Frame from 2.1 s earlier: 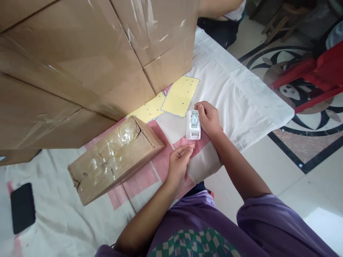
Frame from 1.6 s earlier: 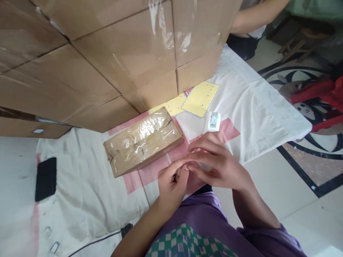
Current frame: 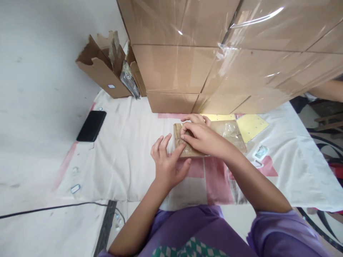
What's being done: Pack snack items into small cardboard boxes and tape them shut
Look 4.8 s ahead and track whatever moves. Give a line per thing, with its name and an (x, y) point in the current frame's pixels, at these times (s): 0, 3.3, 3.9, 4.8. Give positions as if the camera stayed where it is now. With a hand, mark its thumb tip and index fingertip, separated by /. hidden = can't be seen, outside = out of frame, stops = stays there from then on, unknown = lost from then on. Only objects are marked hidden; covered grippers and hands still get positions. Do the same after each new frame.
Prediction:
small taped cardboard box: (210, 139) (212, 143) (217, 145) (218, 155)
left hand: (188, 158)/(184, 144) (175, 129)/(176, 124) (257, 166)/(261, 164) (198, 141)/(207, 126)
right hand: (183, 133)/(185, 138) (239, 164)/(251, 137) (253, 165)/(252, 164) (228, 164)/(226, 168)

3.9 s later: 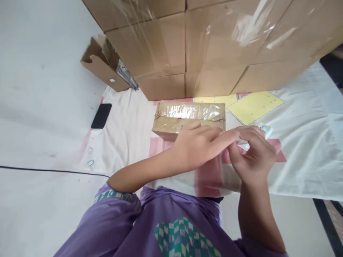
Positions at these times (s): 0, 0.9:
small taped cardboard box: (189, 119) (196, 131)
left hand: (227, 137)/(237, 137) (179, 120)/(188, 104)
right hand: (228, 139)/(228, 138) (213, 144)/(212, 148)

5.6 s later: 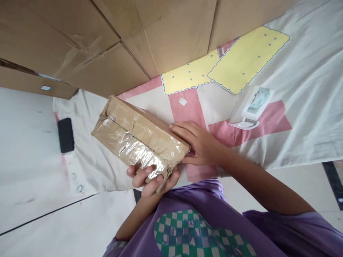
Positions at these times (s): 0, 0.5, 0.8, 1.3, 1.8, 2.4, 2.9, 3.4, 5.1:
small taped cardboard box: (140, 141) (166, 133) hidden outside outside outside stops
small cardboard box with torn flaps: (38, 82) (38, 82) (38, 82) (38, 82) (38, 82) (38, 82) (22, 79) (9, 77) hidden
white and brown snack packet: hidden (58, 74) (58, 74) (58, 74) (58, 74) (58, 74) (44, 62) (46, 65) hidden
left hand: (170, 160)/(160, 168) (192, 170)/(187, 191) unknown
right hand: (175, 159)/(169, 131) (200, 166)/(202, 130) unknown

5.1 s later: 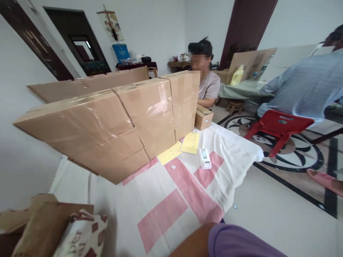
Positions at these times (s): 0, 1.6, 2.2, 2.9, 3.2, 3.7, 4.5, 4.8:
small cardboard box with torn flaps: hidden hidden hidden (143, 177) (145, 180) (146, 183) (151, 181) (153, 179)
white and brown snack packet: hidden (147, 243) (141, 189) (147, 177) (147, 177) hidden hidden hidden

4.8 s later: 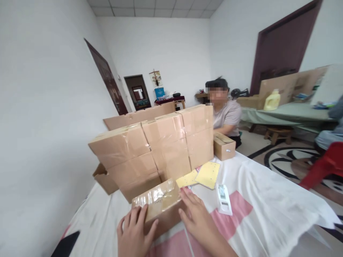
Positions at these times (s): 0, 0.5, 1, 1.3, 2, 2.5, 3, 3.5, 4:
small cardboard box with torn flaps: (157, 207) (159, 209) (160, 206) (162, 200) stops
left hand: (152, 220)/(147, 207) (172, 208)/(167, 198) (168, 210)/(165, 198) (198, 211)/(202, 209) (225, 200)/(224, 204) (228, 196)/(223, 202) (227, 210)/(223, 218) (229, 206)/(224, 215) (229, 207)/(225, 218)
right hand: (184, 208)/(179, 191) (226, 194)/(226, 190) unknown

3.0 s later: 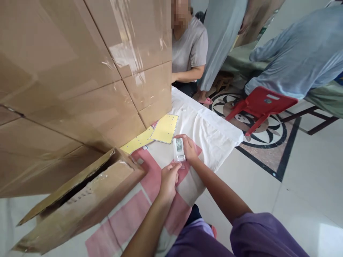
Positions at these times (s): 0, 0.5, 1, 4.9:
right hand: (184, 134)/(175, 139) (184, 134)/(175, 139) (183, 134)/(175, 139) (127, 211)/(135, 212)

